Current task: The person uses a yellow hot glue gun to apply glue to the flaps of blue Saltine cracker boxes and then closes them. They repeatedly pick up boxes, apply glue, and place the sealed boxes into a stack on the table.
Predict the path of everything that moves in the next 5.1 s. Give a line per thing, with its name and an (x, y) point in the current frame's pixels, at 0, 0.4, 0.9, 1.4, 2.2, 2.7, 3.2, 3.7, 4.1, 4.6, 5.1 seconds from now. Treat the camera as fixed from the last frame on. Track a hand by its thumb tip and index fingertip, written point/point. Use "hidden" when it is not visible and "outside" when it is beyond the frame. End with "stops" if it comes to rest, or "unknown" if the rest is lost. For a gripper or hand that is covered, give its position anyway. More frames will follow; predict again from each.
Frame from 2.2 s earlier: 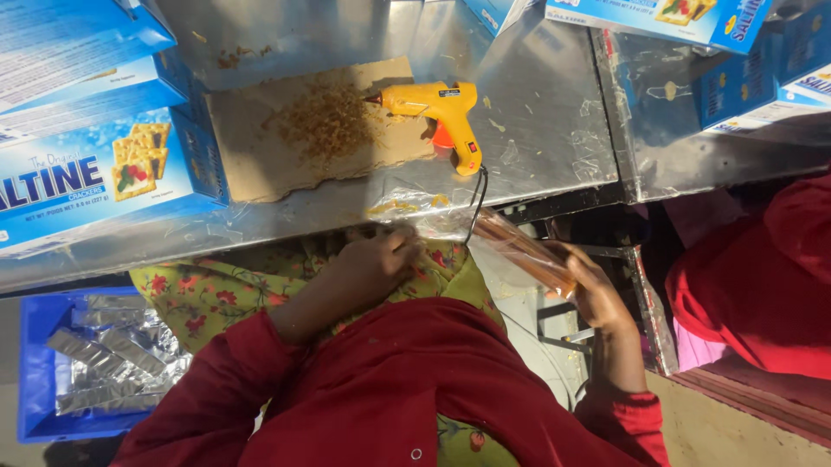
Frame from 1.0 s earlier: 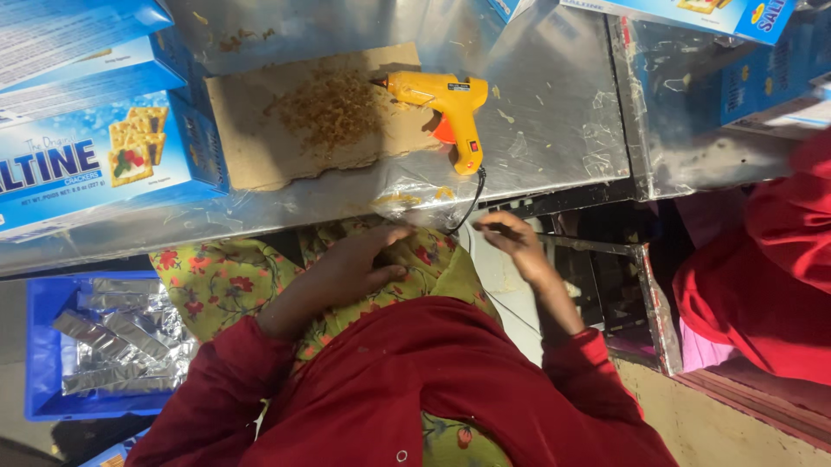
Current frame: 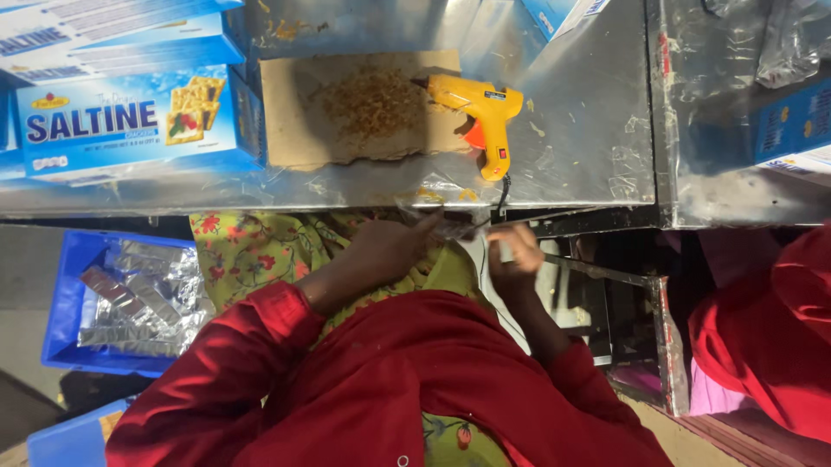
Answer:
long amber glue stick: hidden hidden hidden hidden (627, 99) (600, 143) (570, 162) (594, 110) (586, 115) stops
clear plastic bag of glue sticks: (441, 223) (430, 225) (439, 225) (437, 204) (461, 215) stops
left hand: (421, 252)/(432, 218) (420, 257)/(428, 245) (435, 267)/(441, 260) (418, 249)/(427, 233) (403, 253)/(414, 233) (343, 190)/(340, 168) (353, 200)/(343, 167) (357, 193)/(353, 166) (359, 194)/(357, 169) (363, 200)/(362, 176) (364, 200)/(363, 177)
right hand: (492, 235)/(486, 234) (437, 247)/(433, 236) (440, 225)/(435, 203) (451, 233)/(456, 225) (622, 94)/(616, 91) (561, 138)/(563, 126) (557, 168)/(543, 167) (561, 127)/(553, 112) (551, 130)/(550, 116) (543, 128)/(545, 111) (531, 127)/(531, 120)

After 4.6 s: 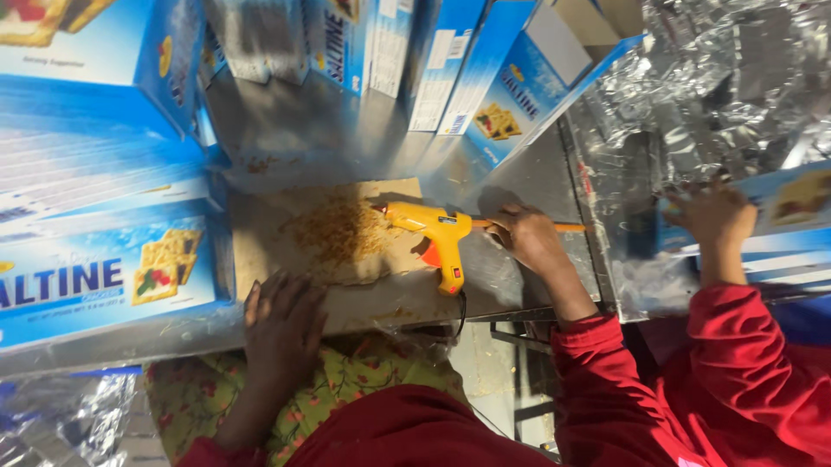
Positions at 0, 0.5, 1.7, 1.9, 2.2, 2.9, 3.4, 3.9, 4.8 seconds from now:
yellow hot glue gun: (439, 231) (439, 231) (439, 231) (439, 231) (439, 231) (439, 231) (439, 231) (423, 204) (475, 249)
long amber glue stick: (526, 226) (525, 230) (526, 233) (526, 233) (526, 233) (526, 233) (526, 233) (505, 254) (624, 250)
blue Saltine cracker box: (526, 93) (526, 93) (528, 49) (519, 26) (495, 118) (320, 326) (324, 279) (337, 311) (290, 269)
left hand: (322, 314)/(320, 289) (322, 314)/(322, 291) (324, 314)/(319, 286) (330, 311)/(323, 284) (327, 311)/(306, 270) (339, 318)/(332, 266) (337, 322)/(297, 283) (366, 322)/(337, 278) (336, 307)/(287, 270)
right hand: (491, 232)/(491, 218) (480, 230)/(480, 225) (473, 91)/(532, 62) (469, 62)/(531, 29) (474, 175)/(571, 136) (406, 268)/(409, 238) (466, 258)/(455, 260) (430, 214)/(415, 212) (480, 290)/(479, 270)

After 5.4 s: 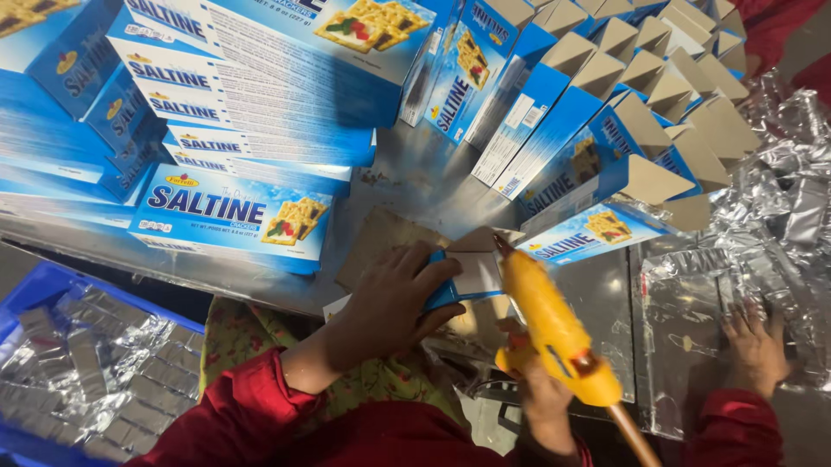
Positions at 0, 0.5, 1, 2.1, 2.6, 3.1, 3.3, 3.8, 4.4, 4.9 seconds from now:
yellow hot glue gun: (552, 331) (527, 312) (516, 317) (510, 300) (510, 300) (510, 300) (510, 300) (510, 300) (510, 300) (518, 295)
long amber glue stick: (636, 441) (596, 432) (637, 333) (594, 296) (594, 296) (594, 296) (594, 296) (594, 296) (594, 296) (609, 277)
blue Saltine cracker box: (464, 276) (457, 277) (453, 281) (251, 229) (249, 189) stops
blue Saltine cracker box: (597, 231) (597, 231) (597, 231) (597, 231) (626, 226) (533, 231) (470, 294) (463, 327) (470, 319) (476, 310)
left hand: (460, 310)/(456, 266) (458, 312)/(452, 266) (453, 314)/(442, 276) (305, 281)/(300, 252) (344, 290)/(347, 261) (426, 349)/(442, 318) (423, 338)/(415, 279) (422, 361)/(425, 302) (433, 363)/(428, 312) (447, 349)/(434, 297)
right hand: (534, 357)/(535, 321) (505, 331)/(502, 316) (511, 326)/(517, 334) (572, 273)/(610, 255) (603, 236)/(643, 221) (506, 279)/(556, 260) (432, 344)/(481, 315) (433, 350)/(525, 328) (543, 295)/(560, 276) (503, 320)/(521, 307)

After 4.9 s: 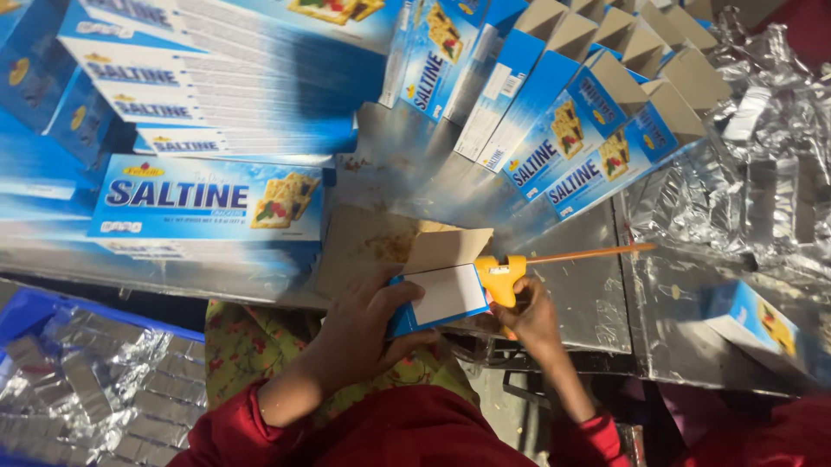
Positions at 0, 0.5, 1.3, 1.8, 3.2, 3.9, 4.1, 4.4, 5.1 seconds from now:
yellow hot glue gun: (500, 282) (516, 306) (537, 313) (531, 305) (492, 277) stops
long amber glue stick: (588, 254) (650, 357) (633, 419) (636, 402) (564, 271) stops
blue Saltine cracker box: (439, 294) (438, 295) (439, 301) (435, 302) (372, 359) (218, 180) (213, 189) (196, 195) (200, 182)
blue Saltine cracker box: hidden hidden hidden hidden (671, 200) (671, 200) (648, 197) (633, 206) (425, 336)
left hand: (432, 341)/(414, 291) (438, 337)/(423, 288) (447, 342)/(433, 290) (444, 343)/(429, 292) (339, 364)/(312, 331) (281, 254)/(250, 207) (280, 255)/(245, 197) (258, 246)/(230, 199) (444, 368)/(450, 291)
right hand: (493, 309)/(509, 295) (490, 321)/(492, 303) (505, 336)/(520, 318) (502, 323)/(516, 307) (517, 297)/(549, 278) (625, 228)/(692, 228) (632, 196)/(719, 199) (653, 191)/(701, 179) (492, 307)/(503, 316)

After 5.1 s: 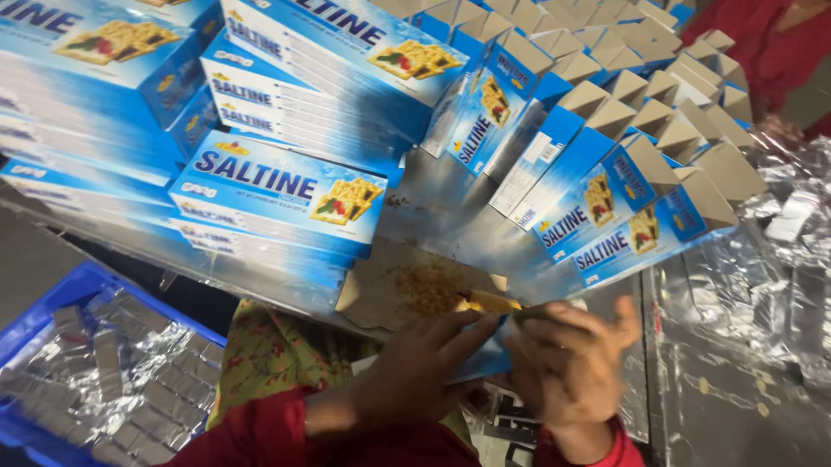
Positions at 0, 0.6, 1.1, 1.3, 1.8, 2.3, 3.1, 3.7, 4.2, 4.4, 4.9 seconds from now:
yellow hot glue gun: (491, 305) (491, 305) (491, 305) (491, 305) (543, 315) (618, 318) (588, 343) (582, 349) (598, 358) (576, 367) (555, 365)
long amber glue stick: (603, 322) (603, 322) (603, 322) (603, 322) (596, 327) (745, 453) (682, 450) (696, 463) outside outside outside
blue Saltine cracker box: (487, 348) (442, 317) (481, 345) (474, 332) (487, 335) (479, 327) (472, 327) (470, 325) (471, 324) (474, 326) (471, 320)
left hand: (476, 396)/(493, 321) (430, 360)/(429, 302) (457, 383)/(462, 335) (446, 380)/(446, 333) (459, 376)/(458, 330) (463, 369)/(456, 322) (466, 365)/(457, 319) (466, 365)/(454, 318) stops
right hand: (536, 340)/(547, 350) (459, 352)/(476, 310) (522, 336)/(519, 323) (546, 330)/(555, 314) (517, 347)/(528, 335) (563, 358)/(596, 329) (571, 392)/(567, 351) (547, 385)/(545, 358) (550, 379)/(574, 346) (535, 391)/(589, 348) (520, 380)/(572, 349)

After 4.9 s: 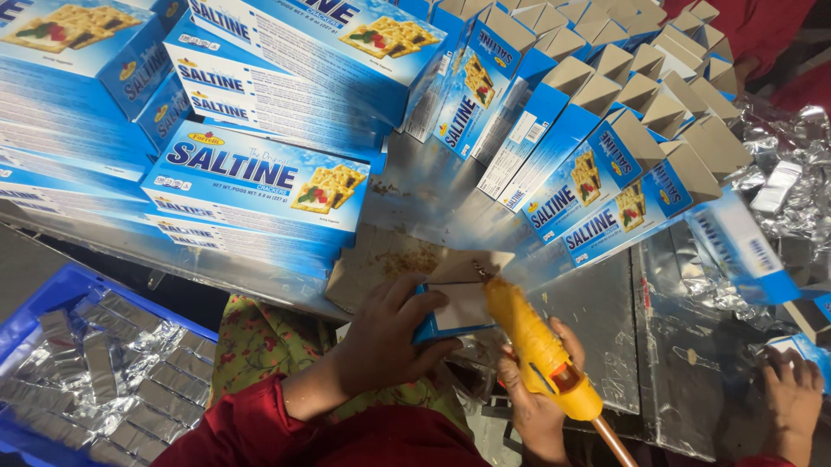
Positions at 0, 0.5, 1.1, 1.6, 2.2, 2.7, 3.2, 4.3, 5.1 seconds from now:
yellow hot glue gun: (539, 348) (522, 351) (537, 346) (518, 320) (517, 303) stops
long amber glue stick: (615, 442) (587, 450) (598, 451) (622, 332) (583, 296) stops
blue Saltine cracker box: (454, 307) (447, 308) (461, 316) (450, 324) (441, 330) (285, 235) (269, 151) stops
blue Saltine cracker box: (627, 211) (627, 211) (627, 211) (627, 211) (627, 211) (627, 211) (652, 220) (450, 326) (440, 327)
left hand: (451, 348)/(439, 299) (451, 349)/(436, 300) (458, 358)/(448, 308) (447, 361)/(436, 321) (430, 365)/(407, 300) (309, 308)/(297, 250) (377, 312)/(379, 293) (411, 366)/(417, 322) (431, 376)/(424, 327)
right hand: (505, 364)/(554, 330) (493, 356)/(540, 335) (501, 356)/(547, 341) (509, 333)/(528, 328) (478, 348)/(499, 322) (550, 306)/(598, 277) (630, 241)/(691, 234) (458, 370)/(475, 321) (526, 331)/(543, 315)

